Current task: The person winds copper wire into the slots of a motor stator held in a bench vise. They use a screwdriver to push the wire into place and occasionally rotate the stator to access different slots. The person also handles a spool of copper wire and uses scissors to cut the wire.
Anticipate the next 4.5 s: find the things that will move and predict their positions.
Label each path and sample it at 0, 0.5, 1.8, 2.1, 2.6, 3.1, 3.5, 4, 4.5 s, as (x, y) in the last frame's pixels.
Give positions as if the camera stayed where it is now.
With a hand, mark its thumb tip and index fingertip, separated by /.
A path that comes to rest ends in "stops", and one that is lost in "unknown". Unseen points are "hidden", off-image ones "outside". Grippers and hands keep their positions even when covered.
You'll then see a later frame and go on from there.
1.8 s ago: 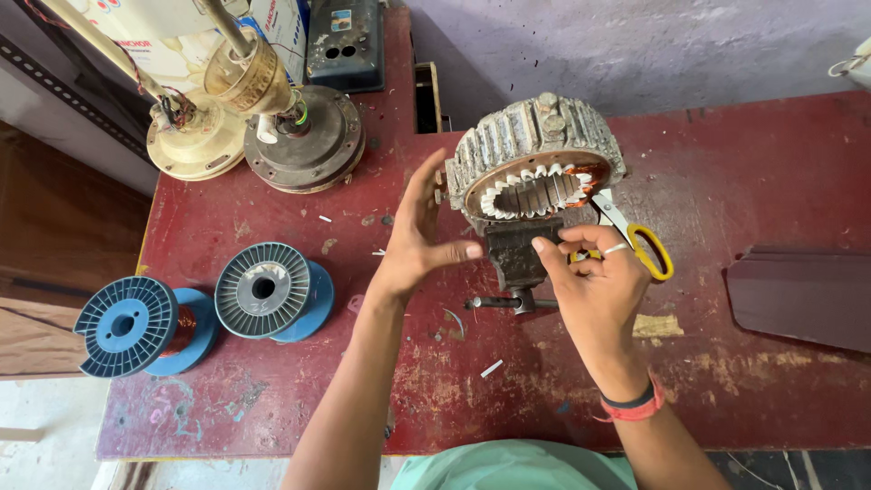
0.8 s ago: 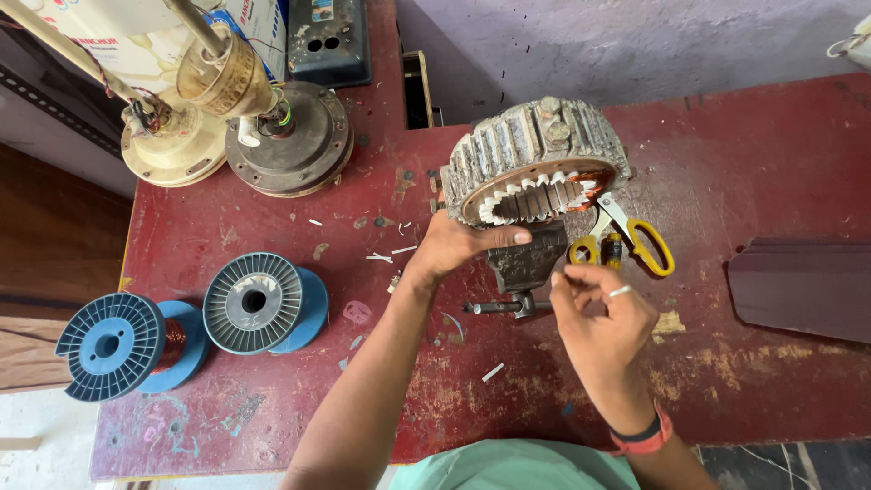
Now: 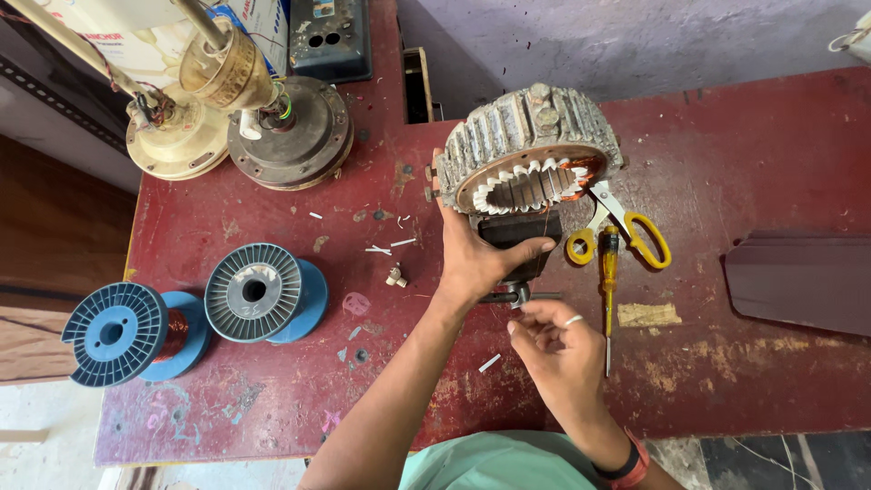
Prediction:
thin copper wire strand: (528, 286) (541, 294) (558, 262) (584, 261) (550, 225) (533, 208) (520, 220) (527, 224) (515, 225)
left hand: (548, 242)/(464, 168) (480, 237)/(422, 204) (537, 264)/(545, 243) (538, 253)/(540, 235) (539, 243)/(531, 224) (390, 139)/(447, 148) (451, 99)/(495, 141) (458, 106)/(488, 129) (465, 110)/(487, 139)
right hand: (513, 327)/(522, 310) (548, 306)/(561, 291) (572, 289)/(571, 270) (601, 279)/(600, 266) (579, 239)/(560, 217) (561, 218)/(540, 187) (545, 218)/(526, 183) (532, 235)/(535, 211) (518, 231)/(520, 217)

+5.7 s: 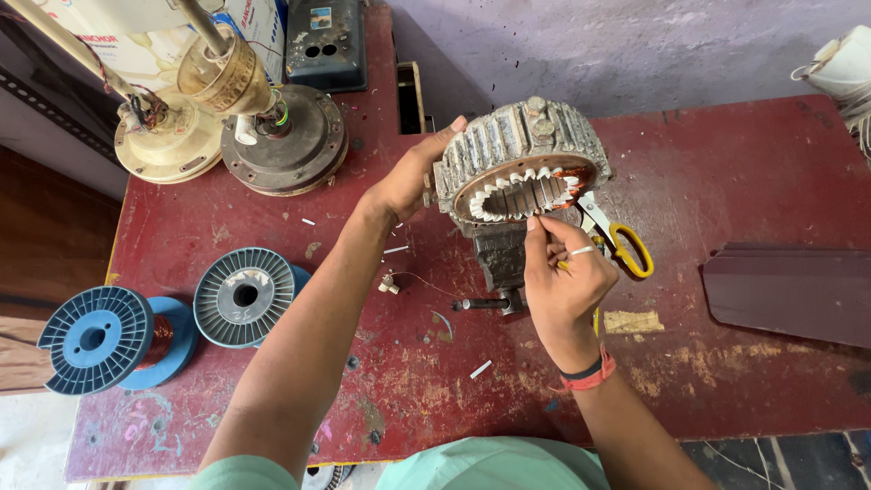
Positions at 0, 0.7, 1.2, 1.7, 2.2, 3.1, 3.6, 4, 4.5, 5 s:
ribbed metal motor stator: (521, 163) (519, 163) (521, 164) (519, 166) (516, 166) (519, 168) (508, 156) (516, 163) (506, 176) (485, 180)
thin copper wire strand: (532, 214) (533, 212) (536, 216) (541, 228) (532, 218) (534, 241) (507, 235) stops
left hand: (456, 121)/(489, 136) (469, 147)/(492, 147) (472, 158)/(481, 146) (461, 244)/(447, 157) (515, 234)/(505, 190) (508, 238)/(506, 200) (499, 222)/(494, 185) (503, 239)/(500, 188) (477, 243)/(468, 181) (479, 226)/(459, 162)
right hand: (534, 220)/(540, 217) (532, 218)/(537, 218) (537, 223)/(543, 225) (540, 234)/(544, 235) (533, 225)/(541, 226) (532, 256)/(539, 252) (544, 217)/(594, 126) (531, 232)/(531, 166) (522, 244)/(520, 165) (500, 238)/(495, 176)

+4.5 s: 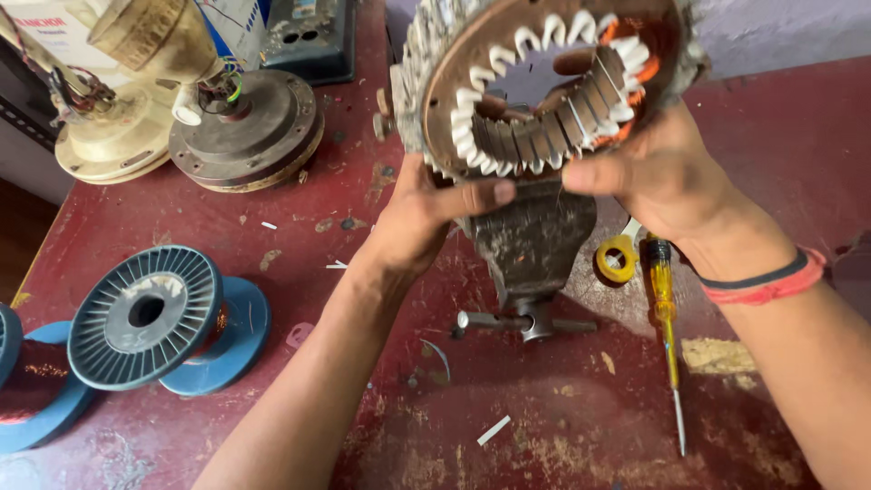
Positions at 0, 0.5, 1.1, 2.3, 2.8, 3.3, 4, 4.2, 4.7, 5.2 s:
ribbed metal motor stator: (544, 75) (514, 71) (520, 56) (528, 34) (524, 29) (517, 81) stops
thin copper wire strand: (542, 204) (542, 204) (542, 204) (517, 129) (518, 130) (565, 168) (554, 164) (545, 153) (559, 169) (565, 178)
left hand: (502, 198)/(490, 129) (506, 162)/(478, 94) (515, 169)/(490, 89) (493, 123)/(502, 91) (500, 124)/(499, 83) (412, 105)/outside (482, 189)/(549, 177) (480, 190)/(543, 188) (491, 195)/(567, 181) (495, 192)/(564, 176)
right hand: (569, 179)/(562, 74) (535, 179)/(527, 94) (550, 165)/(531, 80) (517, 163)/(529, 139) (523, 165)/(527, 149) (576, 218)/(556, 161) (553, 300)/(534, 257) (555, 269)/(535, 217) (537, 314)/(552, 281) (641, 156)/(602, 127)

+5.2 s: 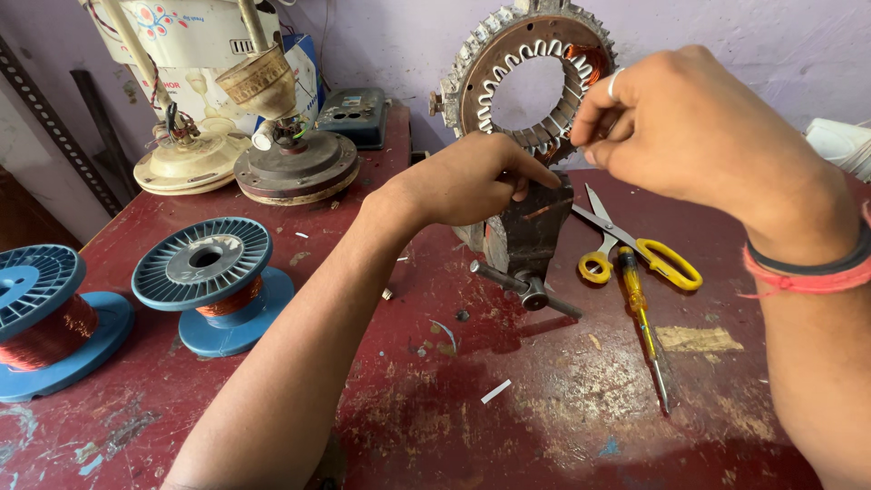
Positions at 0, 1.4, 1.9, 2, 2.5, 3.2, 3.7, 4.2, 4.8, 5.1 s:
thin copper wire strand: (555, 199) (539, 177) (522, 180) (519, 181) (540, 200) (548, 196) (532, 208) (548, 211) stops
left hand: (507, 190)/(555, 184) (364, 11)/(409, 58) (439, 50)/(508, 87) (440, 48)/(509, 82) (446, 61)/(509, 78) (445, 63)/(505, 86) (449, 64)/(502, 89) (458, 76)/(503, 95) (462, 78)/(515, 106) (456, 75)/(517, 102)
right hand: (604, 145)/(579, 130) (571, 112)/(542, 110) (559, 110)/(530, 111) (558, 115)/(525, 113) (573, 146)/(561, 127) (572, 144)/(561, 134) (533, 155)/(538, 141) (564, 150)/(564, 130) (563, 143)/(553, 136) (566, 150)/(558, 139)

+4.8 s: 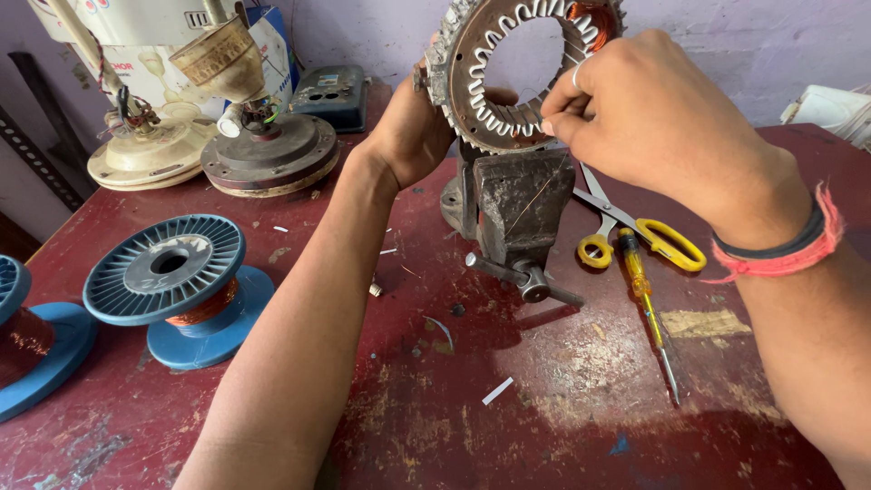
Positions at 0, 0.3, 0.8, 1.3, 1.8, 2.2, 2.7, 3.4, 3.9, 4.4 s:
thin copper wire strand: (538, 195) (539, 197) (540, 195) (544, 198) (540, 210) (537, 229) (536, 205) (554, 182) (572, 165) (560, 175)
left hand: (444, 48)/(503, 79) (437, 45)/(505, 74) (451, 54)/(516, 87) (455, 59)/(512, 84) (448, 50)/(506, 66) (452, 51)/(503, 60) (452, 58)/(493, 68) (366, 58)/(463, 56) (518, 143)/(500, 95) (524, 144)/(486, 81)
right hand: (560, 117)/(547, 110) (562, 125)/(553, 113) (562, 117)/(550, 108) (564, 127)/(551, 122) (553, 158)/(551, 155) (545, 185)/(550, 176) (538, 206)/(542, 197) (560, 175)/(575, 190) (581, 159)/(586, 177) (567, 170)/(574, 188)

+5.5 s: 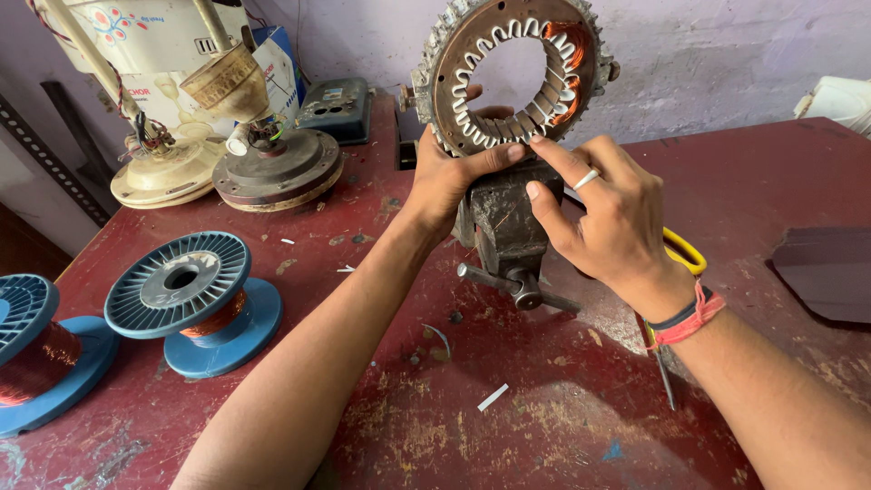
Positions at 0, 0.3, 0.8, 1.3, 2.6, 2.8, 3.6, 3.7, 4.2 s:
thin copper wire strand: (504, 208) (504, 208) (504, 208) (526, 165) (436, 371) (427, 407) (524, 175) (526, 172) (535, 164)
left hand: (514, 153)/(480, 89) (516, 157)/(479, 84) (514, 160)/(485, 83) (514, 158)/(490, 93) (511, 158)/(494, 113) (510, 158)/(497, 117) (511, 159)/(496, 107) (512, 160)/(495, 106) (509, 159)/(507, 128)
right hand: (533, 185)/(535, 141) (531, 186)/(537, 140) (528, 188)/(535, 144) (537, 176)/(530, 151) (453, 381)/(474, 382) (434, 419)/(465, 414) (521, 192)/(533, 173) (530, 184)/(536, 167) (536, 176)/(541, 153)

